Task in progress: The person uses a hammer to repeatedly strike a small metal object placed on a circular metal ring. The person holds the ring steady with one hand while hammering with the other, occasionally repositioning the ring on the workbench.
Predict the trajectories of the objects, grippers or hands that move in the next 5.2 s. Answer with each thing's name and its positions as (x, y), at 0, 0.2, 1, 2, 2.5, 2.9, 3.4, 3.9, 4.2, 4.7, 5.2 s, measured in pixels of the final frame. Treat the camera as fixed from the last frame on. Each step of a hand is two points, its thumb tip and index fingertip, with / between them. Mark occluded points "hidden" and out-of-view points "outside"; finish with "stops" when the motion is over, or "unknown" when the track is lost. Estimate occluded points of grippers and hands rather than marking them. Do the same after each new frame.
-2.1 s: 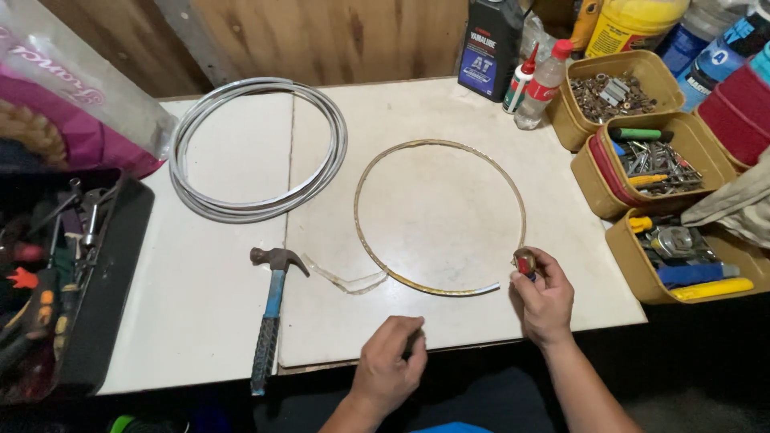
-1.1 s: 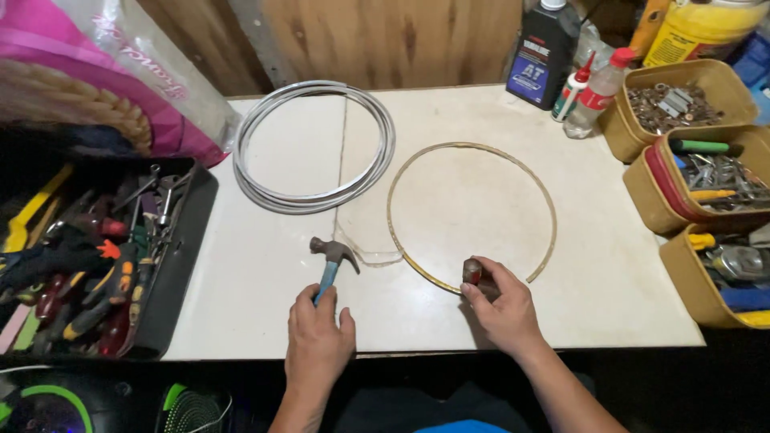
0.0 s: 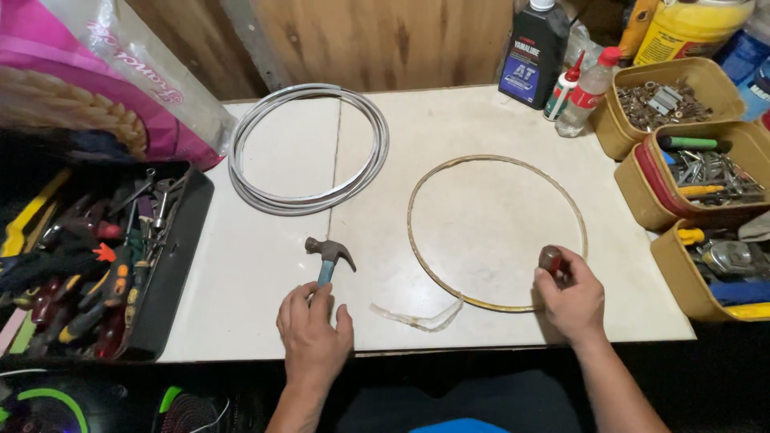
gold split metal ring: (498, 232) (498, 233) (474, 236) (472, 235) (471, 228) (471, 224) (471, 223) (464, 242) (468, 249) (468, 243) (467, 239)
stubby red-handled screwdriver: (551, 262) (517, 267) (473, 287) (475, 285) (466, 279) (507, 264) (596, 234) (553, 283) (553, 313) (550, 321) (544, 324)
left hand: (340, 310)/(331, 287) (413, 327)/(400, 301) (423, 323)/(417, 323) (447, 340)/(434, 340) (461, 354)/(453, 333) (451, 344)/(440, 319) (495, 323)/(485, 282) (440, 316)/(450, 294) (465, 333)/(452, 332) (462, 320)/(448, 321) (465, 311)/(452, 314)
right hand: (539, 272)/(548, 251) (507, 276)/(517, 255) (467, 299)/(470, 277) (469, 299)/(475, 277) (462, 293)/(468, 271) (501, 276)/(509, 257) (570, 230)/(578, 233) (551, 294)/(545, 291) (546, 315)/(532, 306) (522, 311)/(522, 311) (515, 313)/(514, 314)

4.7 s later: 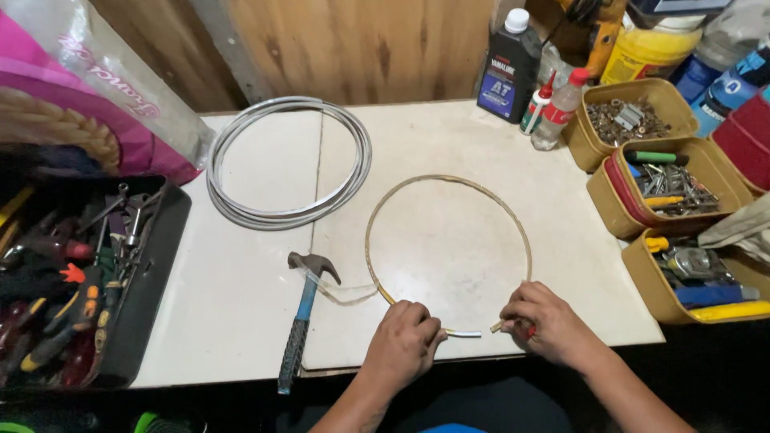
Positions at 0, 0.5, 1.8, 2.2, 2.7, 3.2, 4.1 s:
gold split metal ring: (449, 255) (448, 251) (461, 241) stops
stubby red-handled screwdriver: (528, 330) (523, 333) (521, 321) (488, 287) (465, 287) (468, 286) (463, 291)
left hand: (444, 332)/(431, 333) (447, 323)/(434, 326) (386, 291)/(392, 273) (421, 336)/(424, 324) (445, 344)/(439, 310) (448, 328)/(444, 315) (449, 332)/(444, 314)
right hand: (502, 321)/(502, 321) (495, 323)/(494, 324) (489, 307)/(492, 302) (477, 298)/(478, 277) (460, 300)/(463, 276) (462, 296)/(468, 275) (455, 303)/(459, 286)

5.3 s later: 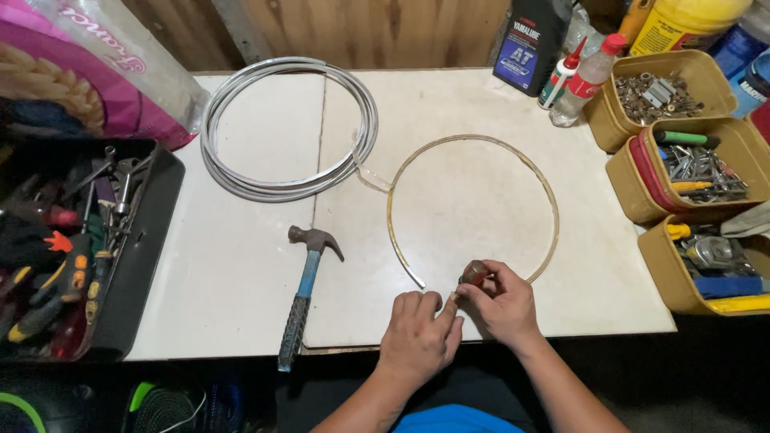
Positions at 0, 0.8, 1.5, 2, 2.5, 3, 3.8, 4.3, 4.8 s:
claw hammer with blue and black handle: (306, 286) (306, 286) (306, 288) (359, 303) (435, 309) (423, 317) (411, 336) stops
gold split metal ring: (474, 216) (474, 217) (467, 219) (467, 219) (467, 219) (467, 219) (467, 219) (467, 219) (458, 222)
left hand: (460, 317)/(455, 297) (460, 317)/(454, 297) (328, 298)/(297, 269) (366, 316)/(359, 280) (435, 335)/(434, 292) (426, 342)/(422, 298) (419, 349)/(411, 313) stops
right hand: (462, 287)/(472, 269) (461, 289)/(471, 269) (457, 293)/(468, 273) (455, 294)/(466, 273) (460, 296)/(464, 277) (460, 299)/(467, 280) (481, 289)/(483, 270) (474, 285)/(483, 268) (470, 289)/(471, 269)

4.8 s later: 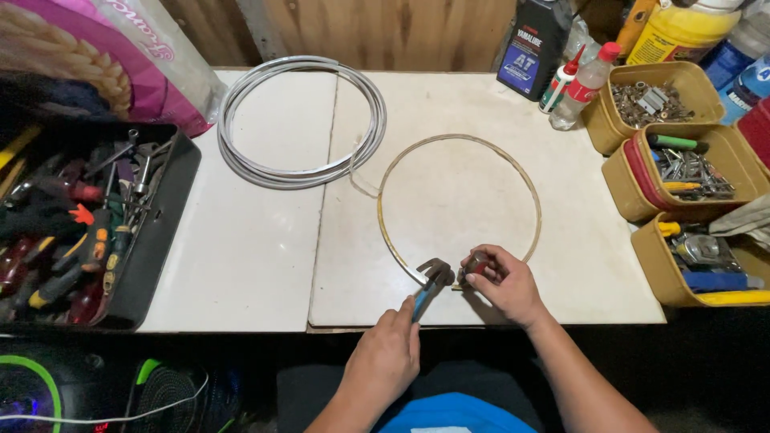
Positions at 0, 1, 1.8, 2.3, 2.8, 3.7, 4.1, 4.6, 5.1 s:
claw hammer with blue and black handle: (411, 318) (430, 301) (430, 302) (416, 306) (422, 314) (405, 305) (404, 304) (407, 306) (418, 309)
gold split metal ring: (460, 212) (453, 215) (458, 212) (505, 215) (503, 217) (502, 215) (500, 214) (493, 214) (492, 214)
stubby red-handled screwdriver: (474, 266) (474, 276) (479, 281) (476, 273) (489, 268) (475, 256) stops
left hand: (419, 330)/(411, 296) (431, 325)/(434, 283) (431, 327)/(432, 287) (421, 325)/(419, 288) (417, 335)/(434, 301) (410, 314)/(405, 285) (410, 314)/(405, 284) (413, 314)/(407, 283) (423, 321)/(417, 287)
right hand: (469, 276)/(471, 256) (466, 287)/(466, 266) (468, 294)/(469, 273) (468, 280)/(476, 264) (485, 275)/(491, 259) (469, 260)/(471, 251) (468, 264)/(469, 252) (462, 269)/(463, 258) (465, 269)/(467, 253)

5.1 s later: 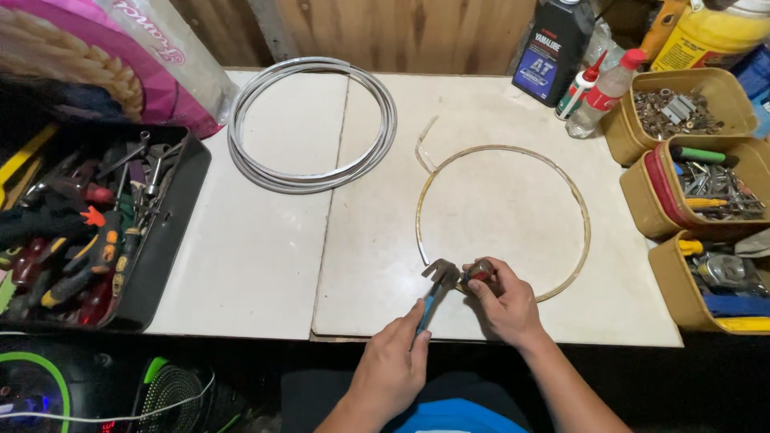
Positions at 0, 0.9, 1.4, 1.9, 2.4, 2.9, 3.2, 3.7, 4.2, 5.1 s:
claw hammer with blue and black handle: (422, 322) (423, 318) (421, 321) (420, 321) (411, 316) (442, 293) (441, 293) (404, 306) (381, 280) (358, 267)
gold split metal ring: (503, 225) (503, 225) (503, 225) (502, 225) (495, 222) (494, 226) (494, 226) (480, 225) (491, 226) (457, 307)
stubby red-handled screwdriver: (479, 272) (478, 283) (482, 274) (476, 272) (470, 270) (469, 272) (469, 272) (489, 274) (563, 286) (439, 209)
left hand: (426, 335)/(421, 299) (428, 332)/(423, 295) (429, 341)/(429, 301) (425, 342)/(424, 302) (420, 331)/(418, 294) (440, 322)/(446, 276) (438, 318)/(445, 272) (413, 321)/(404, 282) (385, 293)/(380, 266) (376, 273)/(355, 250)
right hand: (472, 281)/(475, 265) (469, 294)/(472, 272) (475, 283)/(477, 267) (472, 281)/(471, 265) (467, 282)/(466, 268) (472, 284)/(463, 278) (469, 284)/(463, 283) (488, 287)/(493, 283) (548, 282)/(561, 290) (441, 222)/(449, 212)

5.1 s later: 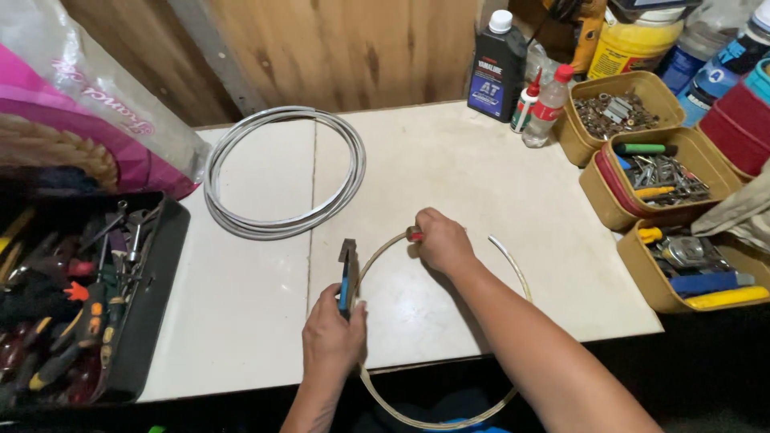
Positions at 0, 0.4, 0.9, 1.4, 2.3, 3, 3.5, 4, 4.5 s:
claw hammer with blue and black handle: (344, 303) (344, 298) (342, 300) (342, 300) (341, 300) (372, 330) (371, 335) (375, 333) (380, 334)
gold split metal ring: (445, 328) (442, 317) (439, 312) (439, 312) (439, 312) (463, 307) (475, 307) stops
stubby red-handled screwdriver: (415, 235) (497, 202) (473, 211) (466, 211) (466, 213) (462, 211) (467, 215) (461, 217) (459, 218)
left hand: (362, 307)/(339, 287) (358, 305)/(340, 286) (357, 306)/(338, 288) (357, 306)/(338, 288) (356, 306)/(338, 288) (391, 341)/(370, 319) (384, 342)/(370, 326) (387, 342)/(374, 325) (400, 350)/(380, 328)
right hand: (419, 247)/(425, 236) (487, 205)/(487, 194) (464, 221)/(470, 205) (456, 219)/(464, 209) (457, 220)/(467, 208) (455, 219)/(460, 204) (462, 218)/(466, 200) (455, 223)/(457, 204) (452, 224)/(455, 205)

